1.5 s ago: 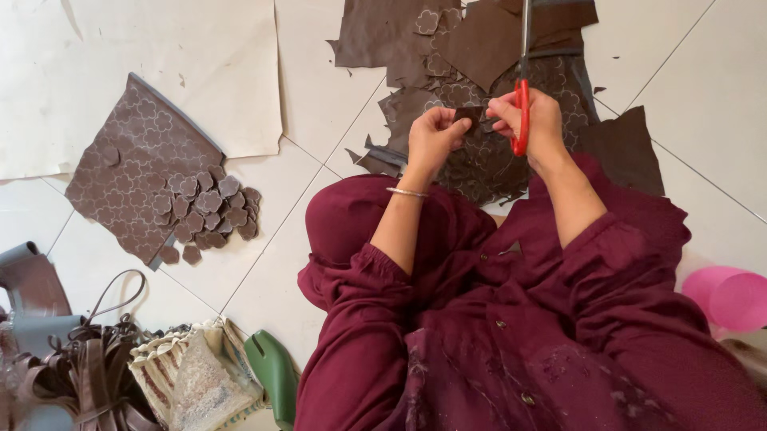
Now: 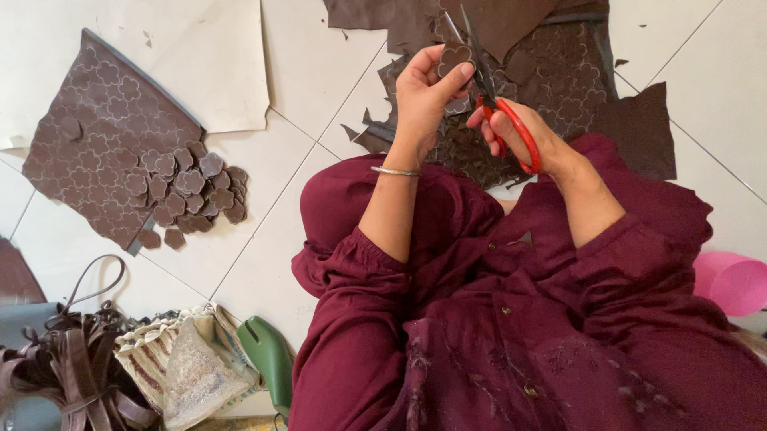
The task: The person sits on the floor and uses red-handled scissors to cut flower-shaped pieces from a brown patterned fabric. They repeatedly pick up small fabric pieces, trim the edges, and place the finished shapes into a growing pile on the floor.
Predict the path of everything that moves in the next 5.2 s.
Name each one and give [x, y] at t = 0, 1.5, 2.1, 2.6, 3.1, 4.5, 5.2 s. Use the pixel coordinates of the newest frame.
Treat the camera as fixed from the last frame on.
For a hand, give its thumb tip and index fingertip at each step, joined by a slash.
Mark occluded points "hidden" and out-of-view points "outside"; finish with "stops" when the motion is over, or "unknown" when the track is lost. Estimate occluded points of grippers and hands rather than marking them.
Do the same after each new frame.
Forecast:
red-handled scissors: [488, 93] [499, 89] [503, 87] [488, 101] [484, 104] [488, 106] [493, 104]
brown flower-shaped fabric piece: [454, 61] [469, 59] [452, 63] [455, 66] [454, 68] [459, 71] [461, 77]
left hand: [466, 66]/[458, 49] [479, 61]/[464, 43] [460, 65]/[454, 47] [464, 71]/[459, 63] [465, 74]/[458, 66] [466, 76]/[457, 66] [462, 75]/[463, 74]
right hand: [495, 109]/[472, 125] [511, 108]/[494, 128] [503, 97]/[505, 129] [482, 121]/[471, 120] [496, 123]/[474, 132] [505, 125]/[489, 140] [504, 123]/[478, 126]

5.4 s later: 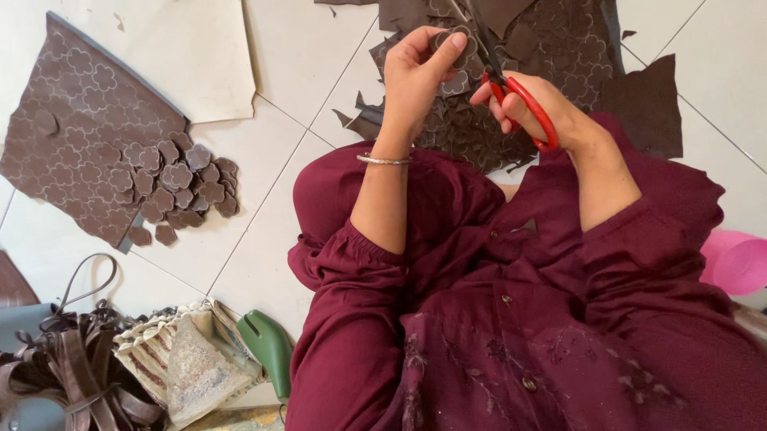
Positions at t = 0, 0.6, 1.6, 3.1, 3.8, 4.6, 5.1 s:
red-handled scissors: [496, 74] [494, 78] [500, 77] [515, 46] [493, 69] stops
right hand: [512, 99]/[478, 103] [512, 100]/[479, 108] [518, 95]/[505, 118] [502, 57]/[488, 59] [483, 94]/[474, 91] [505, 85]/[488, 104] [511, 90]/[496, 111]

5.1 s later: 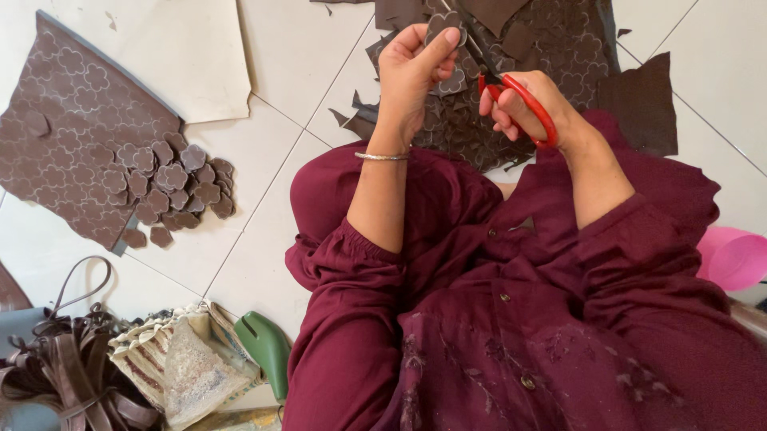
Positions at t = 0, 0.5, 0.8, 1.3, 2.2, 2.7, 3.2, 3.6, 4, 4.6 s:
red-handled scissors: [490, 73] [486, 76] [487, 74] [490, 71] [564, 24] [566, 9] [532, 21] [497, 35] [542, 4] [578, 4]
brown flower-shaped fabric piece: hidden hidden hidden hidden hidden [430, 51] [454, 79] [473, 75] [490, 48] [508, 32]
left hand: [451, 31]/[446, 39] [458, 37]/[450, 47] [461, 37]/[454, 46] [460, 38]/[455, 43] [192, 101]/[147, 87] [436, 74]/[426, 40] [453, 86]/[448, 71] [472, 91]/[472, 72] [333, 114]/[297, 88] [368, 154]/[333, 166]
right hand: [506, 92]/[491, 113] [513, 94]/[475, 114] [512, 94]/[480, 114] [510, 82]/[487, 113] [612, 8]/[519, 44] [561, 8]/[516, 43] [500, 48]/[504, 55] [480, 71]/[493, 59] [507, 40]/[510, 31] [532, 26]/[528, 21]

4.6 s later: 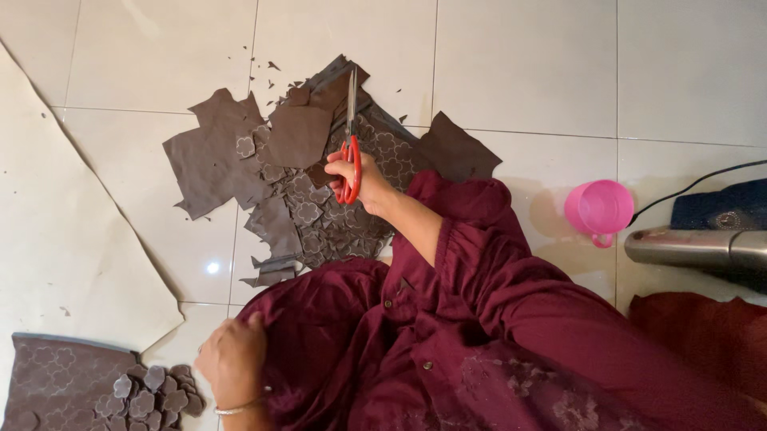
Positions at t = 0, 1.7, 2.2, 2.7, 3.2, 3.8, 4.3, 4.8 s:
red-handled scissors: [350, 136] [343, 139] [344, 139] [344, 137] [344, 136] [328, 154] [335, 162] [335, 164]
brown flower-shaped fabric piece: [319, 175] [311, 177] [311, 176] [311, 177] [315, 175] [306, 185] [316, 201] [316, 196]
right hand: [328, 165]/[330, 159] [323, 167]/[323, 161] [323, 167]/[323, 162] [322, 166]/[323, 160] [324, 166]/[326, 159] [317, 195]/[319, 179] [328, 199]/[329, 182] [328, 197]/[330, 181]

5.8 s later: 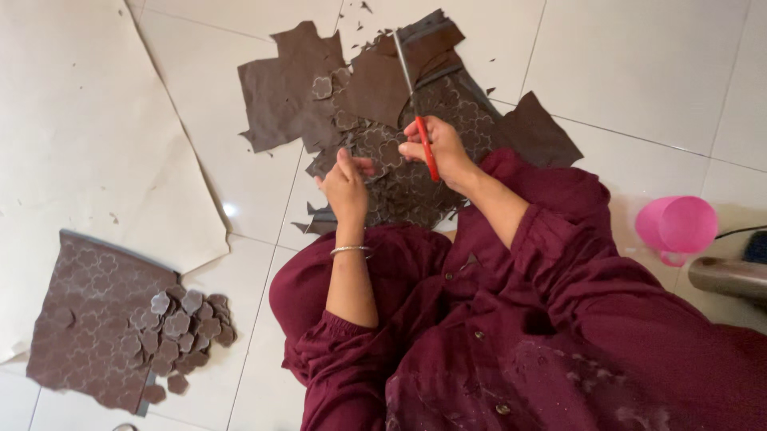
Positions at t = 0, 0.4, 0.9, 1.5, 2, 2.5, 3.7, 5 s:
red-handled scissors: [418, 115] [414, 115] [399, 132] [391, 140] [389, 148] [387, 157] [399, 161] [400, 155]
brown flower-shaped fabric piece: [391, 152] [390, 146] [380, 161] [352, 159] [346, 159] [344, 159] [362, 147] [365, 138]
left hand: [344, 154]/[367, 165] [371, 157]/[341, 132] [380, 160]/[378, 155] [355, 156]/[349, 150] [351, 154]/[345, 150] [346, 154]/[341, 149] [370, 146]/[353, 130] [368, 144]/[354, 131]
right hand: [403, 147]/[408, 133] [400, 141]/[408, 127] [388, 155]/[400, 146] [385, 151]/[391, 166] [382, 159]/[391, 175] [381, 173]/[398, 182] [394, 177]/[396, 180] [400, 168]/[411, 182]

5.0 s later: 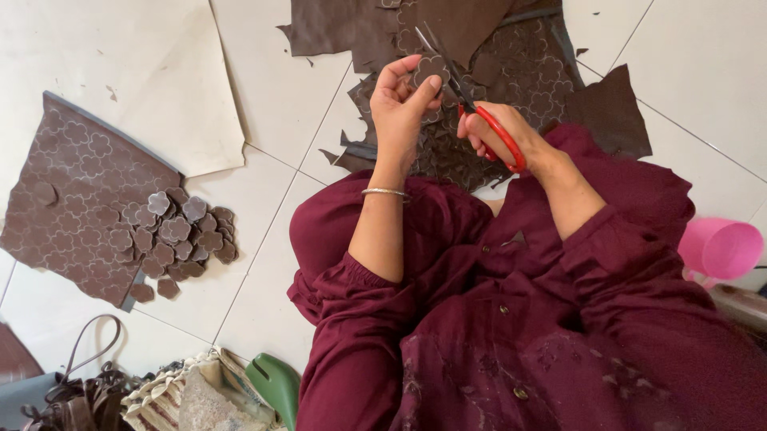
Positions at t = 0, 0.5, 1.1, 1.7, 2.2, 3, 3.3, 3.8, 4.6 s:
red-handled scissors: [466, 103] [463, 103] [463, 103] [487, 80] [481, 81] [460, 106] [461, 104] [460, 104] [447, 111]
brown flower-shaped fabric piece: [431, 72] [432, 76] [433, 77] [439, 86] [438, 88] [426, 75] [428, 75] [429, 80] [411, 93]
left hand: [434, 80]/[420, 59] [436, 81]/[422, 67] [437, 82]/[422, 70] [445, 94]/[441, 72] [439, 88]/[437, 80] [434, 80]/[425, 71] [436, 80]/[427, 70] [438, 84]/[429, 75] [421, 90]/[410, 82]
right hand: [464, 117]/[465, 137] [466, 117]/[466, 140] [464, 118]/[468, 141] [470, 100]/[471, 106] [467, 104]/[464, 105] [455, 123]/[452, 131] [457, 122]/[459, 137] [471, 120]/[453, 138] [446, 129]/[445, 147]

